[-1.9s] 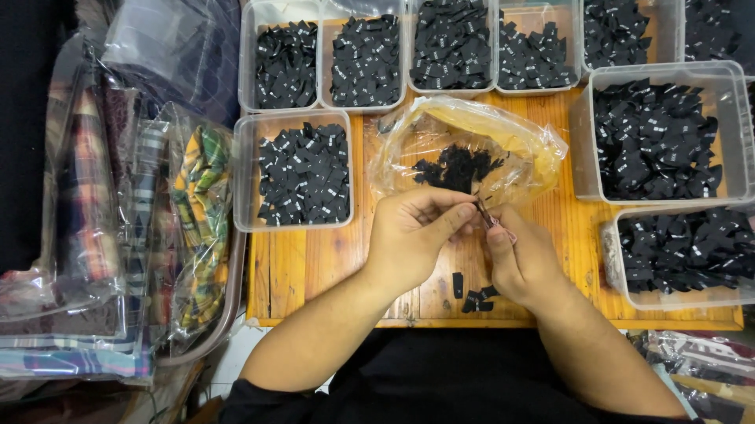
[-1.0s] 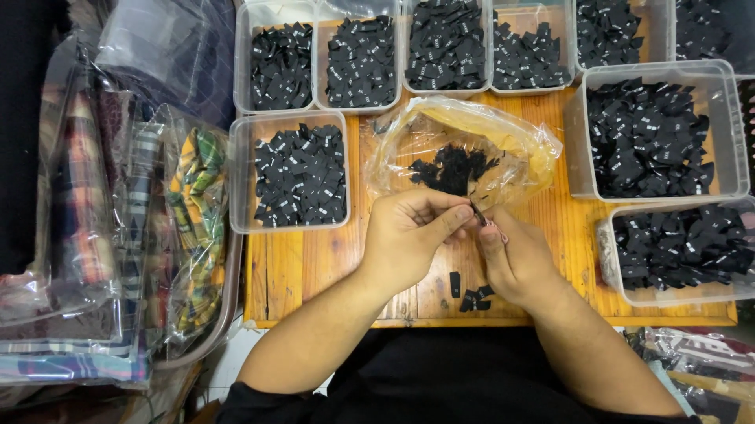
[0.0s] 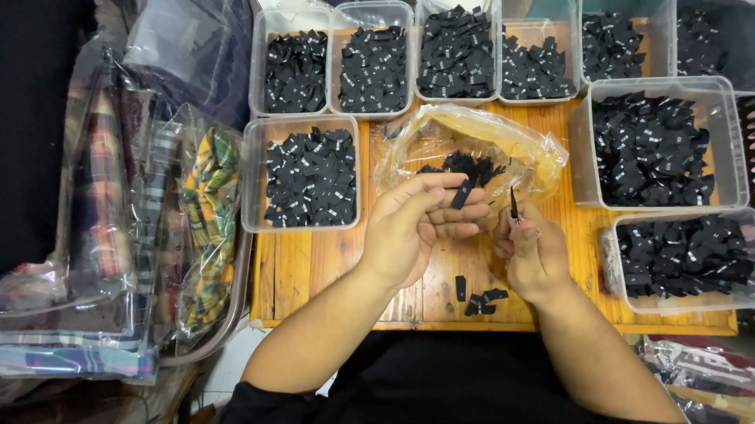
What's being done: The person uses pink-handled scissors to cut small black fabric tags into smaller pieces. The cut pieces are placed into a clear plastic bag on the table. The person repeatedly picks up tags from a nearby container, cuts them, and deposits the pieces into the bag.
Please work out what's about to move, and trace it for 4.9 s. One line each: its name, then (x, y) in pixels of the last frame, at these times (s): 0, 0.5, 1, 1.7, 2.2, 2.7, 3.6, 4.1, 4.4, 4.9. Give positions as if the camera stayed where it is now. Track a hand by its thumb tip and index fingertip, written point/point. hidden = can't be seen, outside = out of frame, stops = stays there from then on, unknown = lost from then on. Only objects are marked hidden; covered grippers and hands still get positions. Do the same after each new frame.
pink-handled scissors: (516, 214) (517, 217) (513, 223) (525, 222) (527, 223) (524, 225) (514, 238) (530, 239) (533, 239) (539, 238)
small black fabric tag: (461, 289) (461, 289) (461, 289) (461, 289) (461, 286) (464, 285) (469, 240) (480, 239) (482, 237) (488, 233)
left hand: (438, 193)/(466, 180) (440, 193)/(459, 179) (293, 98)/(289, 79) (450, 247)/(465, 245) (465, 297)/(460, 279) (463, 284)/(460, 281) (461, 243)/(468, 225) (474, 242)/(485, 235) (486, 241)/(487, 226) (488, 236)/(489, 224)
right hand: (532, 221)/(499, 235) (531, 225)/(499, 239) (522, 242)/(504, 249) (534, 240)/(511, 240) (546, 234)/(507, 235) (540, 239)/(506, 240) (480, 253)/(480, 240) (486, 239)/(489, 234) (490, 237)/(491, 231) (498, 232)/(493, 227)

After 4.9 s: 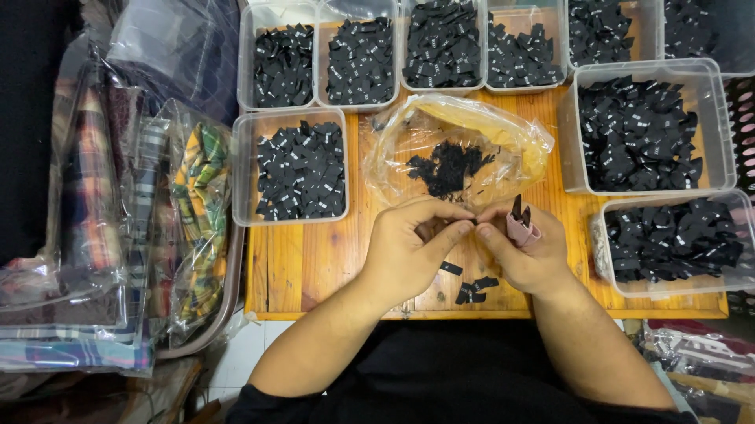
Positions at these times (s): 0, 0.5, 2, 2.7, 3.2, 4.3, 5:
pink-handled scissors: (521, 224) (483, 232) (484, 228) (475, 230) (476, 229) (489, 218) (479, 220)
small black fabric tag: (473, 221) (455, 215) (451, 216) (455, 219) (458, 219) (441, 205) (440, 202)
left hand: (470, 223)/(470, 211) (454, 214)/(459, 206) (448, 213)/(450, 205) (453, 220)/(454, 213) (458, 220)/(456, 214) (438, 209)/(439, 196) (438, 205)/(431, 186)
right hand: (481, 220)/(476, 215) (488, 240)/(462, 241) (486, 231)/(472, 237) (475, 233)/(466, 237) (475, 230)/(464, 240) (494, 229)/(477, 245) (476, 226)/(470, 230)

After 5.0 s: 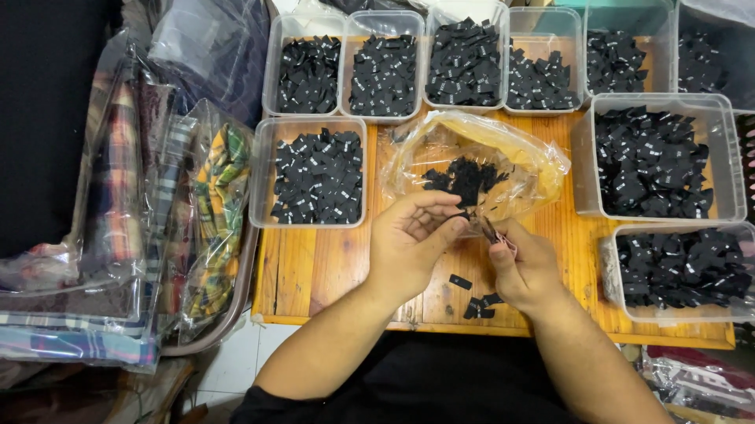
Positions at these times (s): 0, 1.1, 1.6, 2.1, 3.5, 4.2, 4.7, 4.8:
pink-handled scissors: (495, 236) (489, 240) (489, 240) (491, 237) (483, 239) (481, 236) stops
small black fabric tag: (462, 216) (465, 224) stops
left hand: (460, 218)/(454, 199) (467, 226)/(458, 204) (468, 228)/(459, 208) (466, 226)/(460, 204) (475, 234)/(472, 207) (475, 237)/(471, 201) (471, 233)/(469, 198) (470, 232)/(468, 199)

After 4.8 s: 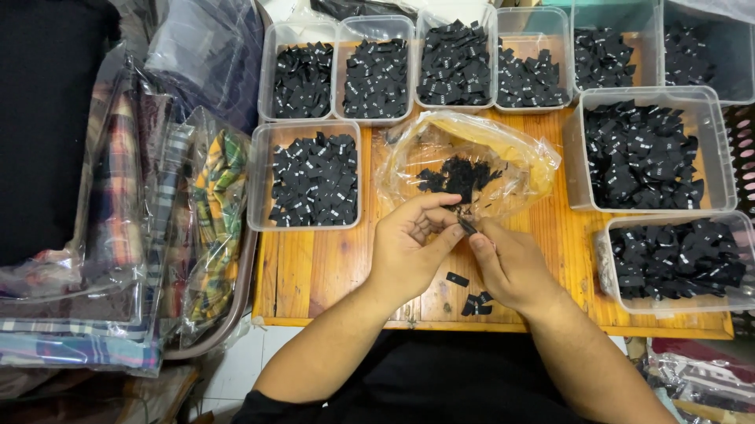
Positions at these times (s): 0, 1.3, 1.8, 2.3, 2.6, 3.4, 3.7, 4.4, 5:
pink-handled scissors: (471, 230) (516, 213) (510, 215) (513, 215) (515, 216) (514, 220) (519, 223) (533, 221) (535, 216)
small black fabric tag: (459, 221) (443, 207) hidden hidden hidden hidden hidden hidden hidden
small black fabric tag: (457, 279) (457, 279) (457, 279) (457, 279) hidden hidden hidden (490, 220) (490, 215)
left hand: (462, 228)/(458, 196) (442, 219)/(443, 196) (285, 109)/(291, 98) (317, 112)/(319, 92) (465, 282)/(466, 271) (466, 280)/(464, 274) (477, 277)/(481, 266) (491, 217)/(489, 196) (487, 219)/(492, 212)
right hand: (478, 232)/(478, 254) (525, 216)/(506, 242) (518, 224)/(505, 246) (523, 225)/(510, 249) (521, 217)/(504, 240) (521, 223)/(500, 245) (529, 224)/(502, 245) (497, 227)/(496, 214) (498, 221)/(497, 216)

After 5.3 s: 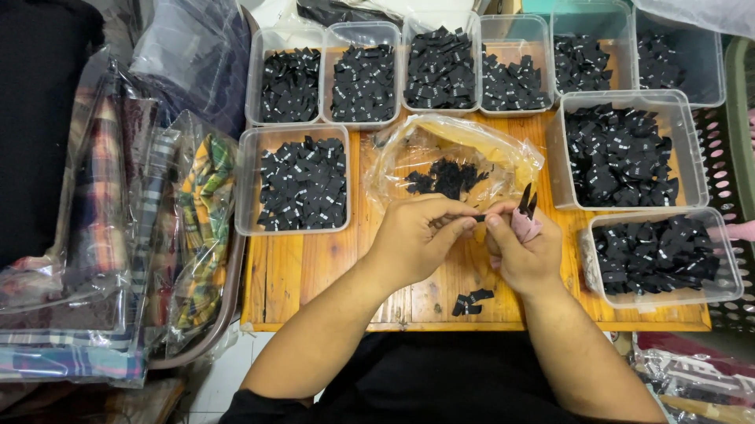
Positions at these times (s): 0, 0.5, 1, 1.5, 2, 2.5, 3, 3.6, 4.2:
pink-handled scissors: (525, 216) (522, 215) (482, 222) (477, 220) stops
small black fabric tag: (479, 218) (468, 205) (460, 202) (467, 205) (468, 209) stops
left hand: (474, 218)/(478, 214) (464, 210)/(468, 195) (458, 202)/(462, 192) (465, 209)/(465, 198) (468, 212)/(467, 205) stops
right hand: (491, 218)/(485, 216) (494, 217)/(484, 213) (485, 230)/(470, 241) (477, 228)/(465, 230) (481, 230)/(465, 237) (483, 230)/(468, 241) (480, 229)/(467, 241) (480, 228)/(467, 241) (474, 226)/(462, 237)

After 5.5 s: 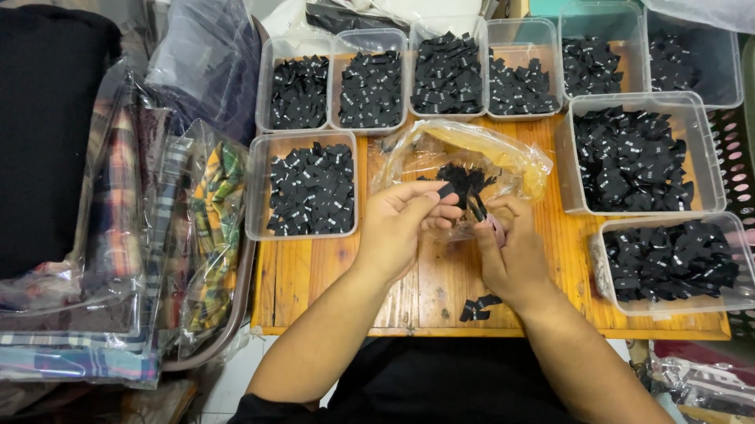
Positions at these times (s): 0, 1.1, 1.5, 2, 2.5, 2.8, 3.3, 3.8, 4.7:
pink-handled scissors: (486, 220) (502, 242) (501, 242) (497, 232) (480, 229) (479, 228) (478, 229) (482, 226) (501, 227)
small black fabric tag: (446, 191) (460, 217) (459, 215) (462, 210) (456, 209) (456, 210) (456, 211) (455, 209) hidden
left hand: (433, 197)/(447, 184) (458, 220)/(463, 189) (459, 218)/(458, 180) (458, 213)/(455, 173) (453, 211)/(446, 169) (455, 213)/(444, 168) (455, 215)/(445, 171) (452, 213)/(446, 170) (433, 207)/(430, 172)
right hand: (478, 222)/(492, 202) (476, 236)/(471, 221) (475, 238)/(473, 225) (487, 238)/(474, 233) (483, 237)/(474, 242) (479, 235)/(473, 241) (478, 235)/(475, 242) (485, 231)/(477, 243) (504, 229)/(487, 244)

